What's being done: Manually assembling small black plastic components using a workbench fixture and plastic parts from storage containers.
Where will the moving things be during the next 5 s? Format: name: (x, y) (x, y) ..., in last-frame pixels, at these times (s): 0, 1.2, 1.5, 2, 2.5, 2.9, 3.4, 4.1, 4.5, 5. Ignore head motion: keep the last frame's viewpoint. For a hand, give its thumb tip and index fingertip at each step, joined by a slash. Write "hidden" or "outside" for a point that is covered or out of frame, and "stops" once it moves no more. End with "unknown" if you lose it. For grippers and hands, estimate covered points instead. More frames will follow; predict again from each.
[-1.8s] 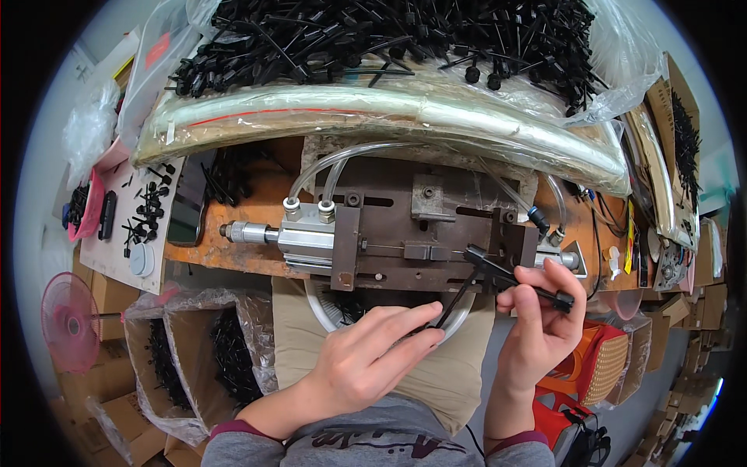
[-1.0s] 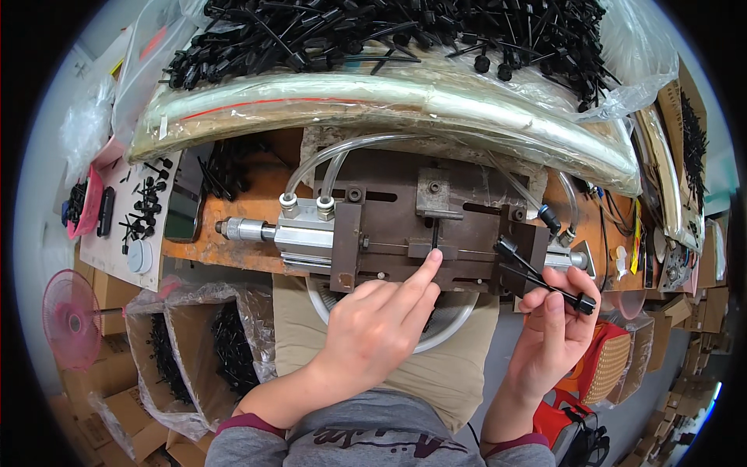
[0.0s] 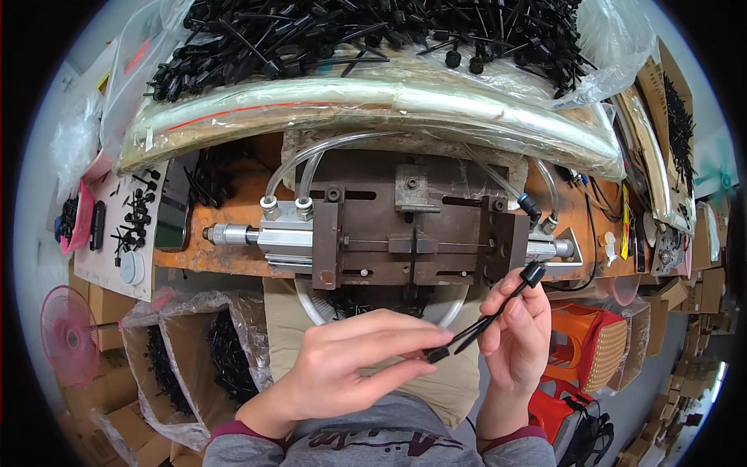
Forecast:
black plastic stem with cap: (462, 336) (415, 242) (412, 249) hidden hidden hidden hidden hidden hidden hidden
black plastic stem with cap: (502, 307) (488, 292) (449, 318) (421, 344) (421, 342) (430, 314) (415, 240) (412, 266) hidden hidden
left hand: (428, 372)/(441, 334) (403, 306)/(412, 286) (422, 310)/(429, 281) (405, 298)/(428, 308) (406, 298)/(422, 306) (405, 301)/(420, 293) (389, 331)/(396, 314) (361, 343)/(369, 330) (351, 344)/(360, 333) (350, 347)/(361, 340)
right hand: (512, 304)/(504, 280) (447, 353)/(478, 325) (426, 369)/(439, 351) (410, 394)/(418, 378) (411, 391)/(420, 372) (420, 366)/(428, 347) (424, 309)/(418, 286) (484, 138)/(493, 125) (481, 53)/(448, 30) (477, 72)/(454, 48)

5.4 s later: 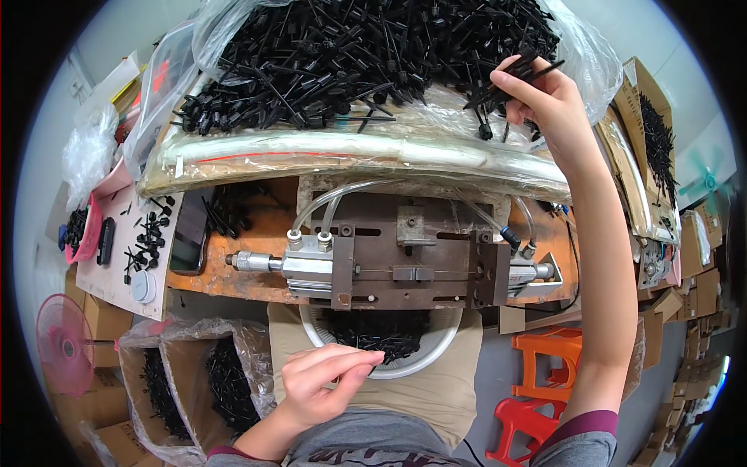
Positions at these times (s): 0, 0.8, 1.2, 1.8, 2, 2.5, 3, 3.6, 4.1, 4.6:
bunch of black plastic stems: (511, 84) (499, 312) (507, 311) (529, 320) (523, 329) (482, 340) (475, 327) (491, 328) (472, 344) (454, 347)
black plastic stem with cap: hidden (420, 303) (412, 329) (415, 274) (414, 271) (414, 269) hidden hidden hidden hidden
black plastic stem with cap: hidden hidden hidden hidden hidden hidden (431, 326) (414, 270) (414, 271) (415, 302)
left hand: (364, 362)/(375, 356) (377, 334)/(376, 281) (404, 373)/(405, 344) (411, 328)/(412, 311) (411, 325)/(412, 308) (412, 326)/(413, 308) (425, 376)/(434, 355) (410, 326)/(415, 308) (409, 326)/(412, 308) (435, 370)/(436, 349)
right hand: (496, 78)/(496, 75) (498, 322)/(483, 320) (514, 306)/(496, 304) (508, 321)/(523, 311) (494, 320)/(513, 317) (475, 331)/(476, 319) (461, 332)/(460, 320) (470, 330)/(488, 325) (461, 339)/(468, 329) (444, 352)/(445, 334)

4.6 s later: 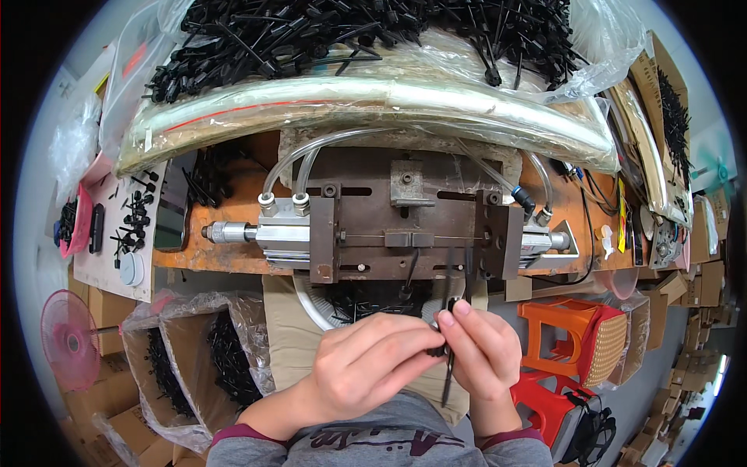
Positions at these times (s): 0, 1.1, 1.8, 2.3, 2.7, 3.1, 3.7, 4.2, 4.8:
bunch of black plastic stems: (455, 327) (472, 319) hidden hidden hidden hidden hidden hidden hidden
black plastic stem with cap: (445, 301) (410, 249) hidden hidden hidden hidden hidden hidden hidden
black plastic stem with cap: hidden hidden (497, 286) (486, 290) (450, 278) (411, 238) (423, 228) hidden hidden
left hand: (433, 354)/(434, 332) (419, 318)/(420, 295) (402, 303)/(410, 282) (402, 301)/(410, 282) (403, 313)/(411, 294) (394, 376)/(402, 350) (386, 372)/(394, 346) (362, 366)/(373, 351) (357, 366)/(367, 356)
right hand: (445, 331)/(445, 313) (450, 321)/(462, 329) (536, 323)/(514, 281) (447, 338)/(475, 320) (434, 323)/(446, 310) (412, 298)/(418, 281) (415, 290)/(421, 280) (412, 342)/(428, 327) (363, 143)/(385, 115)

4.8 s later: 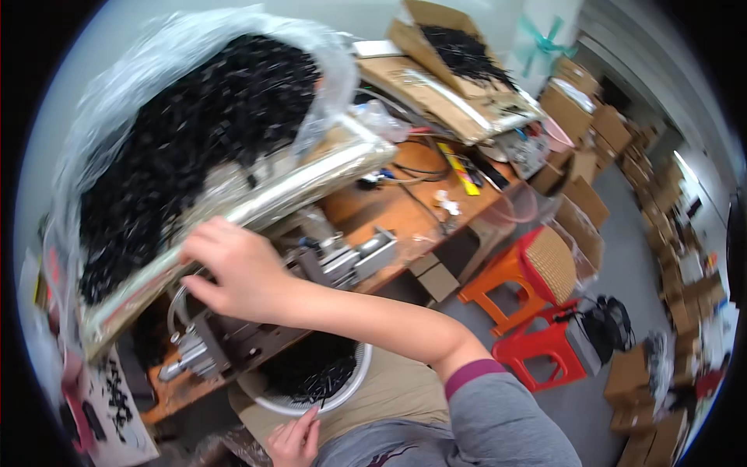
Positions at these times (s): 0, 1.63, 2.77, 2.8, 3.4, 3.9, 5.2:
left hand: (315, 423)/(313, 411) (306, 389)/(301, 383) (291, 394)/(292, 390) (291, 395)/(292, 391) (277, 438)/(294, 435) (295, 433)/(306, 432) (324, 409)/(317, 390)
right hand: (193, 282)/(192, 262) (272, 453)/(253, 420) (277, 454)/(266, 432) (277, 453)/(268, 433) (291, 447)/(289, 434) (299, 448)/(290, 434) (135, 259)/(119, 235)

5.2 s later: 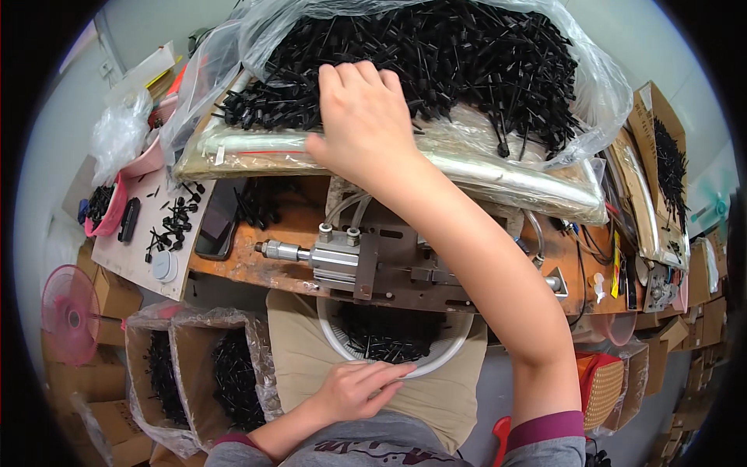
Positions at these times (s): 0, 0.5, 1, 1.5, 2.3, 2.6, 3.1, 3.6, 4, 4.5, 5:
handful of black plastic stems: (371, 70) (364, 53) (370, 95) (423, 87) hidden hidden hidden hidden hidden hidden hidden
small tan round item in white wrapper: (599, 286) (599, 286) (599, 286) (599, 286) (599, 286) (596, 283) (593, 280) (599, 295) (503, 367) (474, 359) (473, 362)
left hand: (394, 383)/(408, 366) (392, 382)/(406, 364) (395, 384)/(408, 368) (395, 385)/(409, 372) (394, 384)/(407, 375) (385, 382)/(397, 374) (398, 388)/(412, 380) (419, 394)/(433, 386) (489, 376)/(505, 351) (468, 359)/(480, 334) (471, 370)/(481, 343)
right hand: (329, 120)/(329, 85) (352, 92)/(346, 72) (382, 87)/(370, 68) (428, 98)/(432, 73) (457, 141)/(463, 104) (582, 260)/(593, 250) (587, 283)/(604, 275) (590, 295)/(596, 288) (486, 369)/(509, 350) (476, 370)/(486, 367) (488, 374)/(492, 376)

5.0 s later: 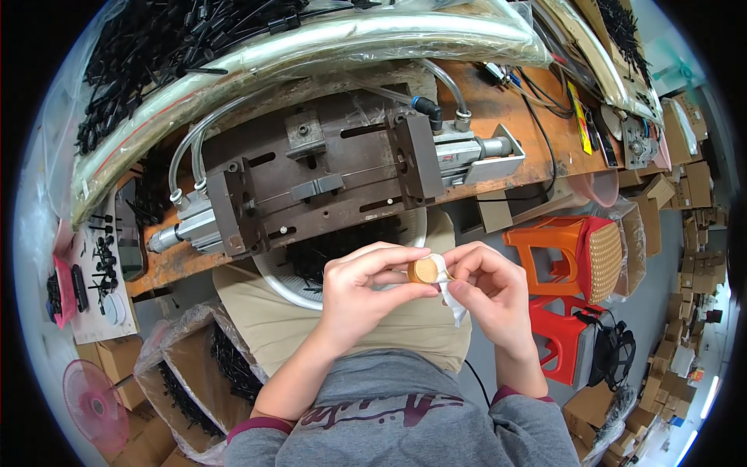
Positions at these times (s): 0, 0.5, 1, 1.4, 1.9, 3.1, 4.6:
small tan round item in white wrapper: (431, 272) (429, 272) (427, 266) (430, 271) (417, 267) (419, 275) (413, 276)
left hand: (427, 286)/(427, 248) (419, 295)/(427, 252) (422, 283)/(425, 245) (420, 282)/(433, 252) (408, 284)/(408, 245) (409, 290)/(413, 258) (400, 292)/(403, 257)
right hand: (450, 286)/(456, 287) (466, 273)/(469, 272) (445, 265)/(446, 261) (446, 267)/(440, 267) (435, 275)/(442, 257) (431, 287)/(435, 269) (439, 292)/(449, 278)

